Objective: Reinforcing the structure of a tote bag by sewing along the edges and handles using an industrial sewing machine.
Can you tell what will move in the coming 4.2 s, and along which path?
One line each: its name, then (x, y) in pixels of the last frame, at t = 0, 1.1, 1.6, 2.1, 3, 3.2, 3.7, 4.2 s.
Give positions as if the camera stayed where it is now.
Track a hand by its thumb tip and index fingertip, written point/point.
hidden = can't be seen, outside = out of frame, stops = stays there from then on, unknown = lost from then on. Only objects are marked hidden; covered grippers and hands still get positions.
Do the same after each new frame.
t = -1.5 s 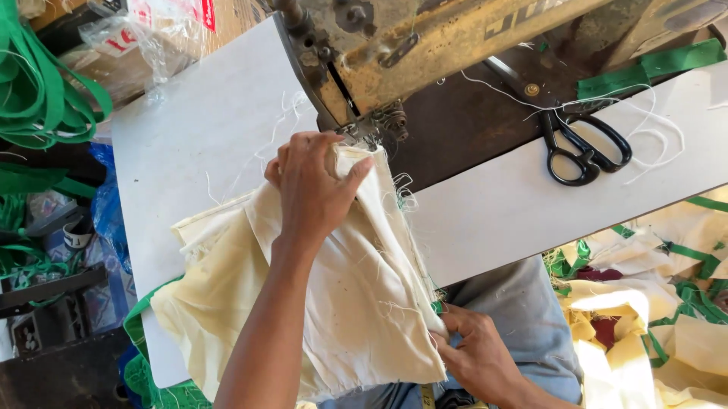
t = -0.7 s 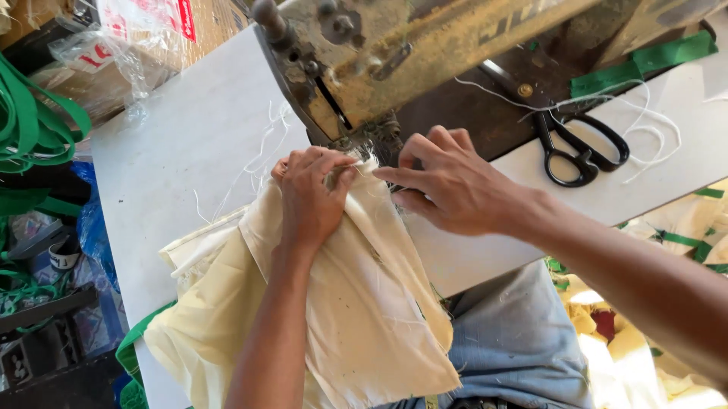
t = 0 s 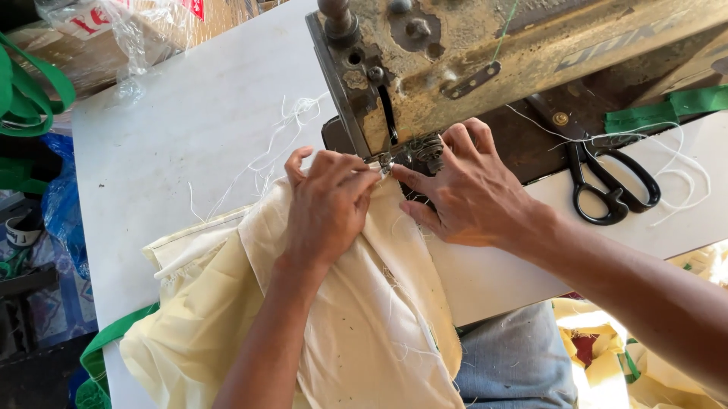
cream tote bag with green handles: (307, 307) (311, 292) (315, 295) (316, 301) (299, 311) (308, 308) (324, 297) (324, 319)
left hand: (375, 182)/(378, 177) (368, 177)/(376, 176) (375, 187)/(372, 179) (369, 192)/(379, 173) (371, 202)/(377, 182) (417, 295)/(408, 271) (449, 385)/(407, 375) outside/(389, 372)
right hand: (400, 205)/(392, 167) (424, 205)/(453, 178) unknown

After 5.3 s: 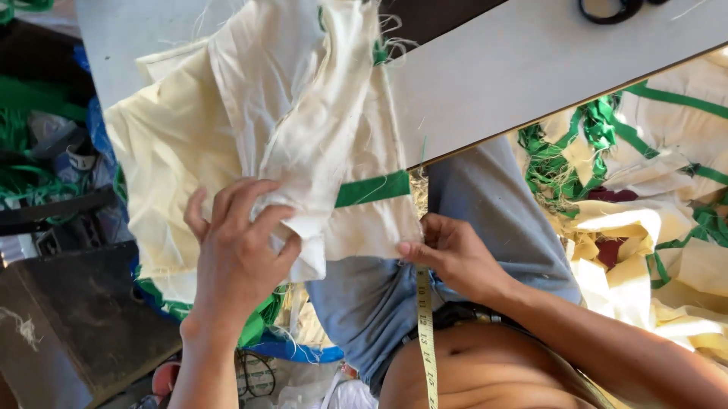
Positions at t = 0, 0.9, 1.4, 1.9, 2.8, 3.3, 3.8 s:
cream tote bag with green handles: (250, 142) (267, 168) (268, 163) (281, 170) (284, 141) (283, 112) (260, 100)
left hand: (299, 234)/(294, 213) (384, 248)/(400, 256) (403, 257)/(405, 265) (359, 78)/(342, 86) (395, 85)/(403, 50) (369, 78)/(383, 41) (344, 41)/(353, 1)
right hand: (401, 248)/(410, 246) (415, 258)/(418, 226) (421, 256)/(402, 248) (430, 258)/(420, 250) (443, 228)/(430, 227) unknown

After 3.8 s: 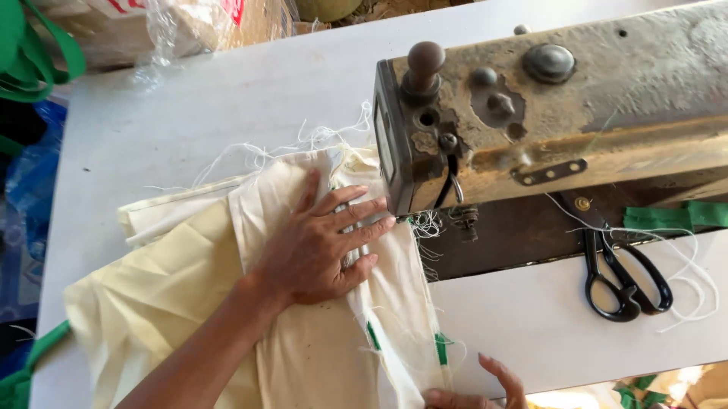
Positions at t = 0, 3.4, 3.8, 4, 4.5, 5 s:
cream tote bag with green handles: (267, 301) (308, 261) (243, 293) (237, 289) (251, 292) (276, 239)
left hand: (374, 257)/(391, 223) (413, 368)/(353, 368) (414, 379)/(416, 314) (411, 357)/(399, 266) (411, 379)/(387, 323) (401, 370)/(411, 312)

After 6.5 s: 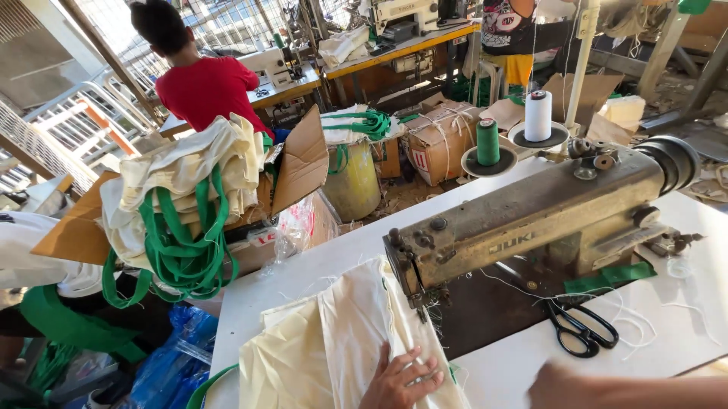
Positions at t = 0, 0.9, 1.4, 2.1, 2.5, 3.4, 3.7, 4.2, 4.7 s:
cream tote bag with green handles: (341, 347) (344, 366) (350, 358) (346, 365) (349, 363) (348, 361) (351, 358) (348, 359) (349, 336)
left hand: (434, 390)/(441, 376) (447, 408)/(443, 368) outside outside outside outside outside (462, 402)/(448, 365) (443, 384)/(441, 348)
right hand: (582, 372)/(586, 378) outside outside/(459, 408) outside outside/(460, 408) outside outside outside (456, 394)/(472, 405)

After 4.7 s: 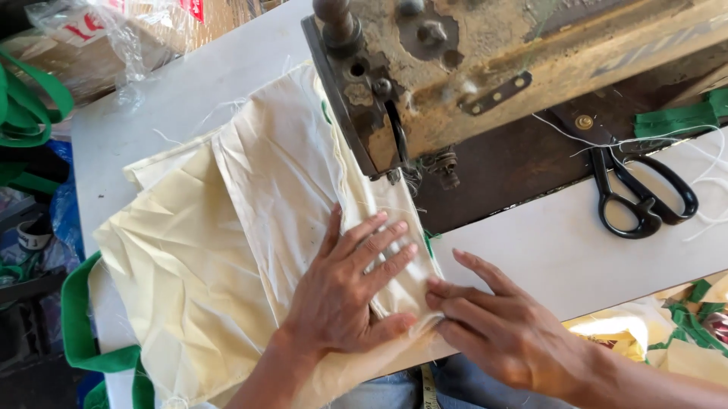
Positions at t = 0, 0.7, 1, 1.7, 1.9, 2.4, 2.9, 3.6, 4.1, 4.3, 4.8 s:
cream tote bag with green handles: (262, 244) (251, 224) (235, 199) (237, 203) (235, 207) (230, 187) (227, 199) (248, 188) (235, 178) (238, 170) (217, 172)
left hand: (419, 318)/(416, 247) (412, 283)/(404, 209) (391, 244)/(389, 183) (416, 273)/(399, 208) (414, 277)/(396, 209) (402, 255)/(392, 191) (392, 236)/(392, 208) (407, 231)/(411, 230) (412, 259)/(403, 223) (401, 253)/(403, 216) (384, 194)/(388, 188)
right hand: (436, 328)/(458, 336) (428, 286)/(443, 286) (409, 242)/(420, 246) (408, 243)/(421, 246) (411, 244)/(426, 247) (406, 230)/(415, 233) (432, 259)/(411, 233) (438, 289)/(423, 229) (437, 295)/(416, 231) (438, 289)/(416, 226) (422, 212)/(412, 199)

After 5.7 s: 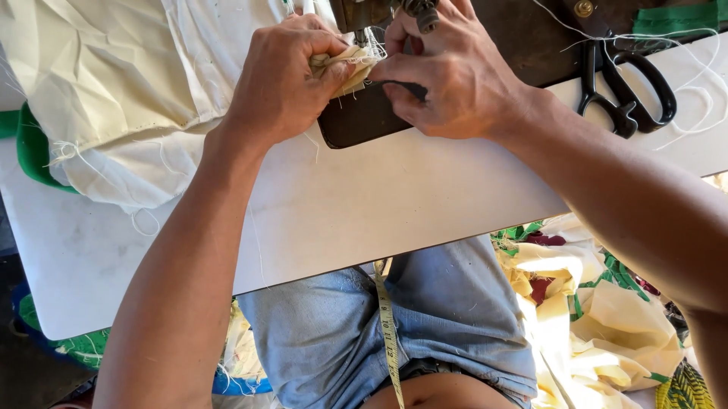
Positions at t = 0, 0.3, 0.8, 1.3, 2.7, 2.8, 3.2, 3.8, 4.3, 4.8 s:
cream tote bag with green handles: (148, 74) (151, 87) (151, 100) (154, 58) outside outside outside outside (150, 78) (259, 238)
left hand: (352, 63)/(355, 65) (353, 72)/(353, 61) (355, 68)/(352, 59) (353, 91)/(360, 70) (339, 86)/(360, 52) (343, 85)/(363, 52) (345, 90)/(362, 54) (334, 79)/(349, 45) (214, 99)/(158, 44) (349, 146)/(304, 94)
right hand: (393, 74)/(376, 79) (393, 77)/(376, 67) (377, 54)/(391, 68) (381, 65)/(396, 75) (403, 80)/(433, 70) (412, 76)/(428, 67) (650, 34)/(666, 30) unknown

